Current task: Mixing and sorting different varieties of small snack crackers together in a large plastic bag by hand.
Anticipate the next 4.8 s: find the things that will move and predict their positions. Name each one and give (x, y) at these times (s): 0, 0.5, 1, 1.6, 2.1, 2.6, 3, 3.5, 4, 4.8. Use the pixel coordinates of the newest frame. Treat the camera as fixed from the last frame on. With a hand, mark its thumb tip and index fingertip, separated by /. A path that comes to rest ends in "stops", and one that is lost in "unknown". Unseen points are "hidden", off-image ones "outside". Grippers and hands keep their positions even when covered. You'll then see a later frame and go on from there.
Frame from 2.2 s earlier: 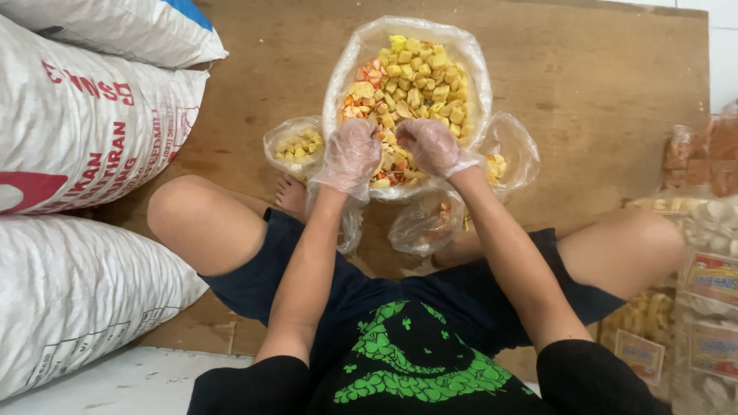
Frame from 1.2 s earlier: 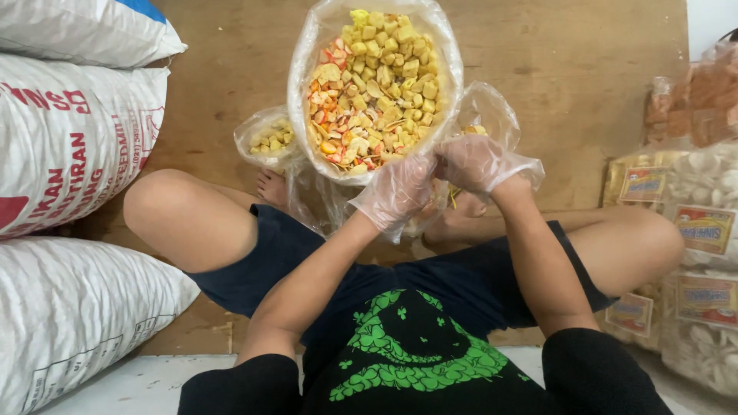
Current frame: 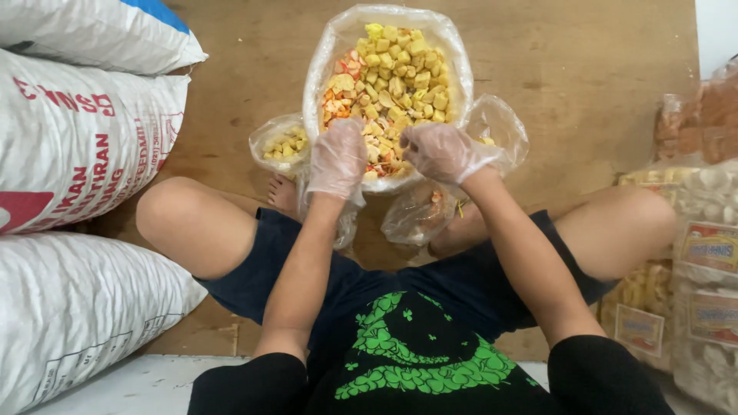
tan cracker piece: hidden hidden hidden hidden hidden (372, 111) (381, 102) (386, 98) (381, 108) hidden
left hand: (360, 136)/(365, 136) (334, 148)/(347, 152) (336, 147)/(343, 156) (333, 146)/(340, 157) (341, 135)/(351, 136) (348, 120)/(352, 106) (358, 118)/(358, 111) (357, 115)/(358, 109) (358, 113)/(359, 106) (347, 128)/(350, 129)
right hand: (404, 160)/(411, 154) (366, 145)/(356, 142) (369, 149)/(370, 148) (377, 135)/(389, 140) (369, 132)/(377, 138) (369, 120)/(366, 121) (368, 108)/(368, 108) (370, 108)/(369, 105) (369, 115)/(378, 123) (367, 122)/(368, 119)

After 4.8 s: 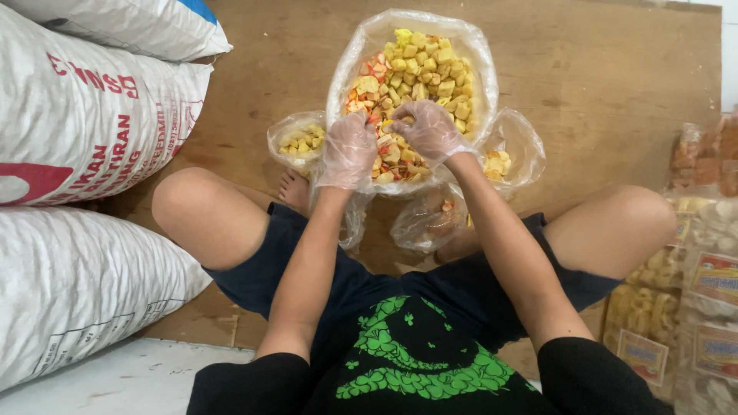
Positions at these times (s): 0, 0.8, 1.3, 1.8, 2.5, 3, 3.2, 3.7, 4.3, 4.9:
orange-red cracker piece: hidden (388, 119) (396, 124) (422, 135) hidden hidden hidden hidden hidden hidden
left hand: (371, 130)/(374, 131) (386, 129)/(387, 125) (393, 133)/(396, 127) (420, 144)/(426, 141) (458, 192)/(459, 193) (458, 188)/(460, 196) (462, 186)/(465, 196) (449, 169)/(444, 176) (381, 137)/(385, 137) (387, 150)/(384, 155)
right hand: (392, 126)/(392, 122) (396, 140)/(379, 115) (408, 130)/(394, 118) (428, 137)/(418, 127) (466, 200)/(460, 191) (468, 196)/(462, 190) (474, 198)/(468, 192) (460, 182)/(455, 179) (425, 139)/(417, 133) (394, 133)/(403, 140)

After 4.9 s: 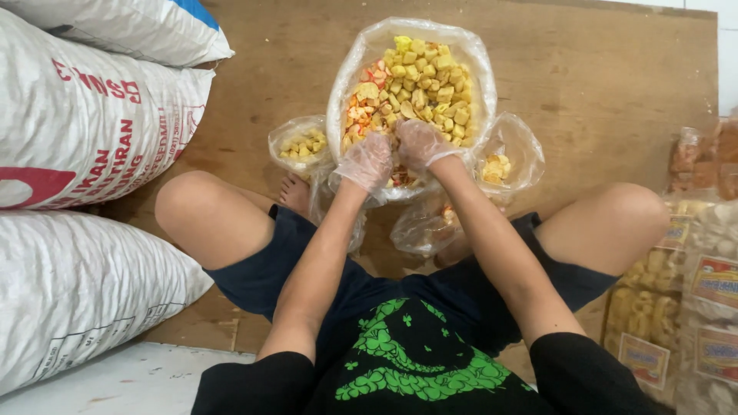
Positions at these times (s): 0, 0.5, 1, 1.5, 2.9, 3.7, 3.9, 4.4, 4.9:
pale cracker sliver: hidden hidden (389, 128) (327, 174) hidden hidden hidden hidden hidden
left hand: (387, 155)/(384, 159) (388, 154)/(387, 154) (383, 148)/(379, 150) (323, 174)/(318, 179) (357, 156)/(353, 146) (375, 153)/(380, 158) (377, 153)/(382, 158) (379, 150)/(387, 156) (376, 142)/(384, 150)
right hand: (394, 138)/(403, 145) (400, 156)/(400, 149) (395, 132)/(391, 128) (336, 173)/(343, 164) (394, 125)/(394, 122) (391, 155)/(384, 149) (391, 149)/(392, 147) (389, 163)/(395, 153) (379, 160)/(388, 153)

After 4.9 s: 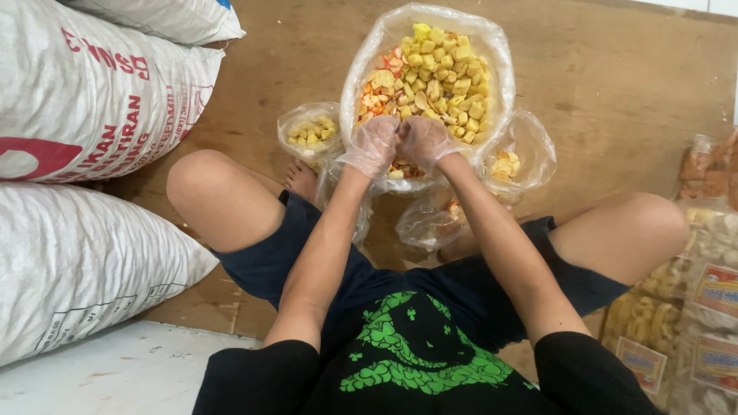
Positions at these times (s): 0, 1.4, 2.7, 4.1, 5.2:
left hand: (391, 132)/(399, 141) (394, 106)/(393, 111) (314, 147)/(312, 153) (373, 141)/(368, 131) (414, 143)/(416, 152)
right hand: (392, 150)/(401, 144) (408, 130)/(403, 116) (345, 172)/(347, 159) (402, 123)/(406, 117) (422, 146)/(420, 141)

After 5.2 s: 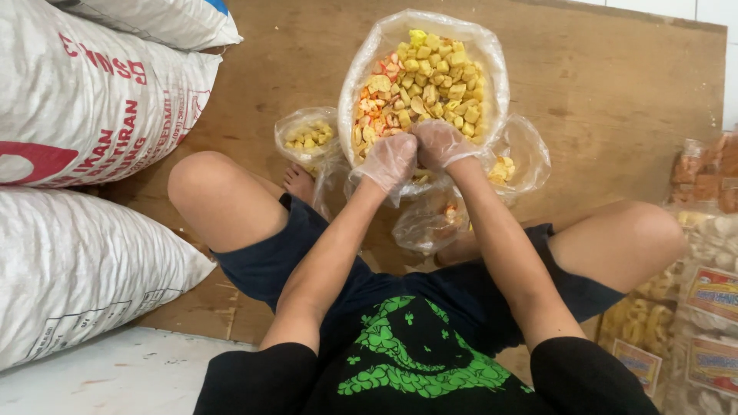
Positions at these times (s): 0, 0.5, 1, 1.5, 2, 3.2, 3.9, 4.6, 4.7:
yellow cube cracker: hidden (400, 118) (329, 98) (288, 101) hidden hidden hidden hidden hidden
yellow cube cracker: hidden (410, 118) (342, 96) (304, 102) hidden hidden hidden hidden hidden
left hand: (410, 147)/(412, 155) (392, 122)/(399, 114) (332, 107)/(329, 88) (286, 103)/(274, 84) (310, 101)/(301, 83) (407, 137)/(417, 125) (405, 145)/(405, 137) (397, 128)/(402, 131) (401, 126)/(403, 130)
right hand: (417, 149)/(416, 144) (406, 127)/(414, 122) (337, 106)/(344, 91) (311, 113)/(304, 89) (353, 96)/(351, 81) (426, 130)/(423, 130) (420, 135)/(416, 126) stops

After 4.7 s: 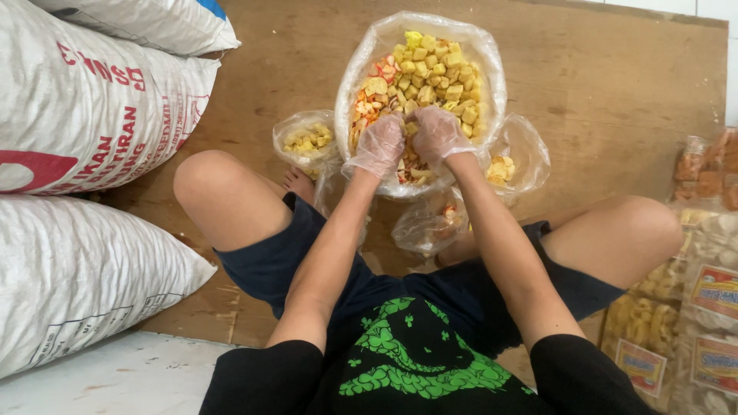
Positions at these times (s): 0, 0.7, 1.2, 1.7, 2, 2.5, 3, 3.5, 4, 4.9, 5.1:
yellow cube cracker: hidden (401, 113) (350, 95) (282, 104) (282, 105) hidden hidden hidden hidden hidden hidden
yellow cube cracker: hidden (411, 107) (373, 90) (312, 104) hidden hidden hidden hidden hidden hidden hidden
left hand: (398, 127)/(400, 132) (403, 121)/(397, 120) (349, 98)/(346, 91) (284, 107)/(280, 109) (283, 105)/(274, 100) (298, 104)/(288, 97) (379, 101)/(376, 94) (415, 134)/(419, 128) (408, 144)/(414, 137) (425, 114)/(426, 111) (413, 114)/(408, 109)
right hand: (417, 137)/(409, 126) (406, 117)/(408, 101) (376, 93)/(377, 87) (315, 111)/(325, 108) (311, 115)/(313, 112) (338, 100)/(341, 98) (391, 97)/(395, 97) (429, 121)/(428, 123) (429, 134)/(432, 140) (409, 114)/(407, 118) (420, 110)/(412, 109)

